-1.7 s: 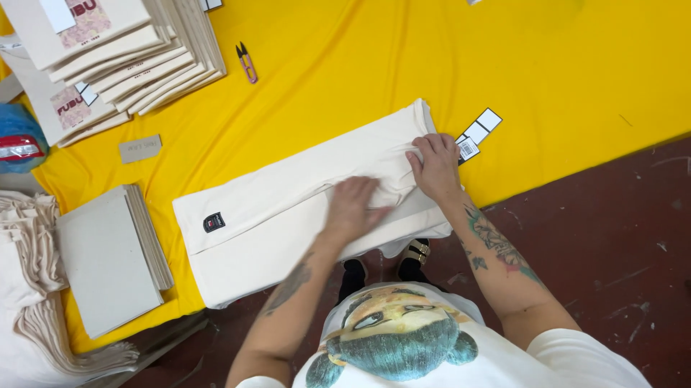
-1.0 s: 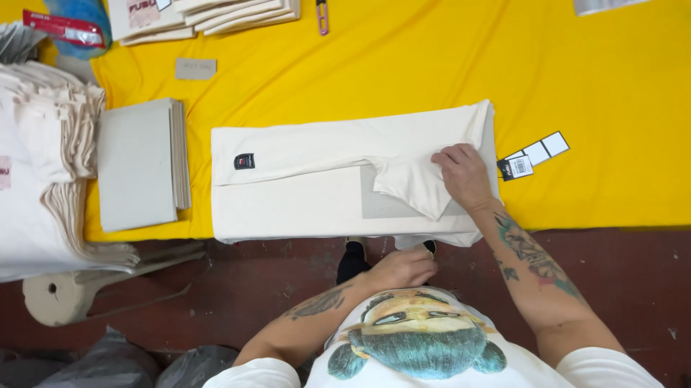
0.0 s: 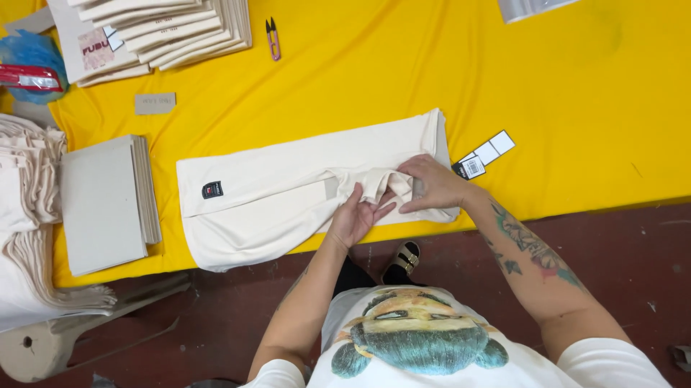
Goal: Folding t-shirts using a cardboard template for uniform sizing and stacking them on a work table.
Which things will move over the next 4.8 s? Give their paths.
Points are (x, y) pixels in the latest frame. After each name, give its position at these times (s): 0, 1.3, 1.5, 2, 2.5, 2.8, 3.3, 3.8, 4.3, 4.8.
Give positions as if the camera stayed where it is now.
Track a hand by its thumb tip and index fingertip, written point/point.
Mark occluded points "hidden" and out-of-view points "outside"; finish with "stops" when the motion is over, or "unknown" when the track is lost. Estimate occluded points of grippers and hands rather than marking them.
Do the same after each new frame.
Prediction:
cream FUBU t-shirt with hang tags: (315, 192) (316, 194) (314, 193) (320, 192) (304, 191) (301, 193) (309, 190) stops
left hand: (357, 180)/(386, 180) (407, 186)/(416, 172) (400, 181)/(409, 169) (238, 254)/(240, 237) (183, 218)/(186, 221) (182, 215)/(178, 205) (336, 212)/(335, 189) (337, 185)/(332, 180) (368, 197)/(374, 180) (397, 170)/(396, 164)
right hand: (401, 199)/(400, 177) (456, 212)/(456, 203) (405, 185)/(403, 179) (380, 179)/(387, 154) (383, 169)/(400, 146) (384, 164)/(401, 151) (399, 164)/(412, 164) (412, 160)/(418, 163) (413, 159)/(415, 161) (416, 155)/(419, 145)

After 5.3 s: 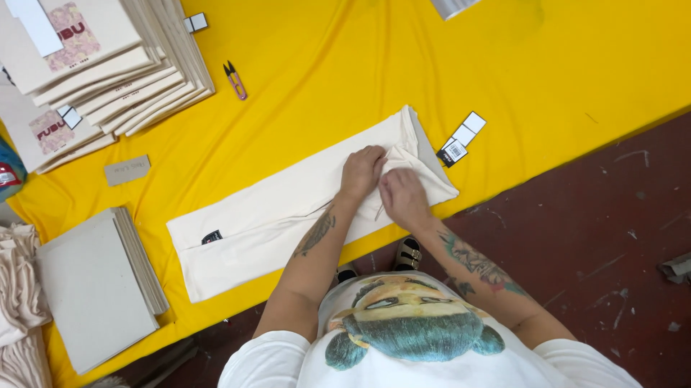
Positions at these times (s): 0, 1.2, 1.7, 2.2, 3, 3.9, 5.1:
cream FUBU t-shirt with hang tags: (311, 210) (304, 205) (379, 167) (403, 164) (397, 163) (401, 167) (339, 192)
left hand: (384, 162)/(383, 158) (196, 257)/(183, 259) (392, 152)/(392, 149) (452, 147)/(445, 129) (383, 214)/(371, 182) (333, 200)/(311, 192) (269, 234)/(265, 223)
right hand: (380, 187)/(383, 181) (318, 207)/(325, 195) (344, 263)/(349, 234) (374, 245)/(372, 235) (464, 155)/(476, 140) (450, 133)/(452, 130) (407, 160)/(420, 153)

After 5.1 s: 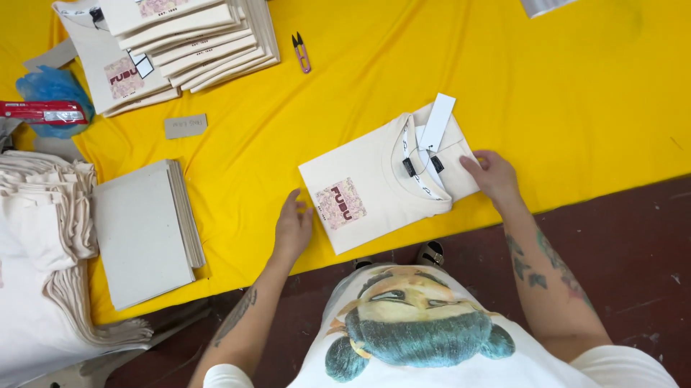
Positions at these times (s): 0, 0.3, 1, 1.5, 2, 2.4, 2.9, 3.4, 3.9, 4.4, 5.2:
cream FUBU t-shirt with hang tags: (383, 179) (380, 180) (386, 184) (384, 181) (384, 178) (379, 178) (391, 183) (377, 189) (369, 181) stops
left hand: (310, 208)/(307, 197) (322, 201)/(320, 203) (421, 167)/(433, 163) (439, 190)/(442, 193) (443, 210)/(447, 191) (435, 143)/(421, 124) (352, 156)/(355, 153) (396, 146)/(391, 143) (419, 162)/(420, 164) (419, 196)/(429, 189) (434, 195)/(441, 196)
right hand: (462, 158)/(475, 153) (449, 142)/(461, 138) (438, 218)/(445, 207) (442, 207)/(445, 201) (448, 185)/(456, 176) (441, 151)/(461, 139) (441, 141)/(449, 137) (419, 144)/(407, 134) (402, 152)/(392, 136) (437, 148)/(422, 142) (421, 199)/(409, 188)

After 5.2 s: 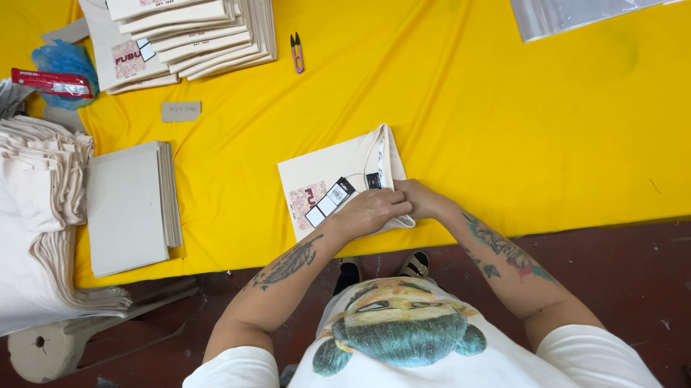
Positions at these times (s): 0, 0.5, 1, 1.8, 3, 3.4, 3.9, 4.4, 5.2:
cream FUBU t-shirt with hang tags: (343, 185) (346, 189) (351, 193) (349, 192) (352, 199) (351, 193) (313, 184) (310, 185) (314, 191)
left hand: (400, 207)/(408, 208) (399, 213)/(408, 213) (409, 216)/(418, 218) (385, 128)/(382, 128) (388, 149)/(386, 129) (355, 135)/(352, 128) (257, 176)/(254, 168) (256, 162)/(253, 156) (305, 126)/(304, 127)
right hand: (395, 209)/(385, 197) (400, 178)/(391, 186) (414, 161)/(382, 183) (400, 134)/(384, 137) (407, 228)/(418, 216) (412, 203)/(420, 207) (292, 185)/(294, 163) (282, 243)/(274, 212) (285, 250)/(274, 216)

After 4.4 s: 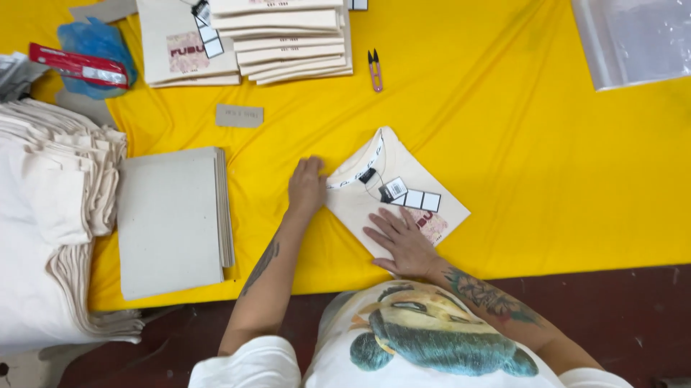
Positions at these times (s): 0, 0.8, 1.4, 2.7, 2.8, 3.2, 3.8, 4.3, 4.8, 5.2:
pink thread snips: (375, 71) (375, 71) (375, 71) (375, 130) (374, 129) (376, 127) (373, 127) (377, 126) (366, 110) (378, 122)
left hand: (327, 170)/(324, 163) (377, 137)/(376, 138) (356, 90)/(360, 83) (374, 132)/(369, 126) (374, 131)/(367, 127) (373, 129)/(369, 128) (373, 131)/(367, 125) (374, 129)/(369, 127) (373, 115)/(367, 109) (384, 123)/(383, 115)
right hand: (368, 260)/(361, 227) (373, 267)/(365, 232) (373, 264)/(367, 228) (387, 118)/(388, 119) (387, 118)/(388, 119) (386, 121)/(388, 121) (389, 118)/(389, 117) (386, 129)/(386, 116) stops

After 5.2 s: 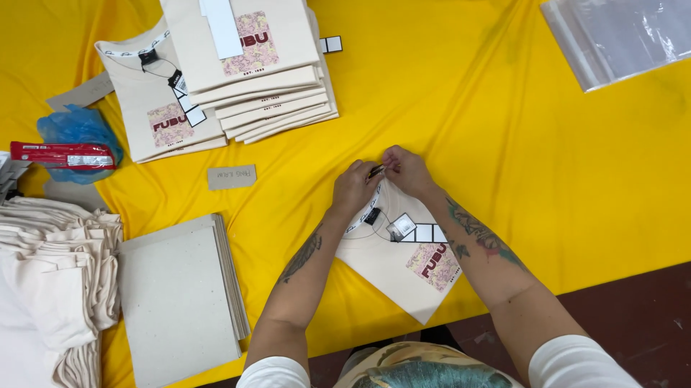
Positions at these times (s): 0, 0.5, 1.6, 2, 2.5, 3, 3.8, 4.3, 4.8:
cream FUBU t-shirt with hang tags: (399, 246) (399, 242) (403, 243) (395, 235) (322, 249) (109, 80) (165, 91) stops
pink thread snips: (374, 172) (333, 148) (322, 168) stops
left hand: (380, 173)/(377, 165) (343, 149)/(345, 149) (362, 167)/(357, 159) (337, 266)/(323, 264) (287, 280)/(264, 266) (66, 118)/(65, 98) (99, 253)/(90, 242) (66, 358)/(45, 351) (56, 357)/(57, 353)
right hand: (387, 173)/(385, 161) (387, 171)/(385, 163) (403, 200)/(413, 182) (412, 207)/(416, 192) (330, 245)/(339, 209) (263, 234)/(262, 224) (251, 276)/(254, 266) (223, 299)/(226, 282) (218, 307)/(214, 286)

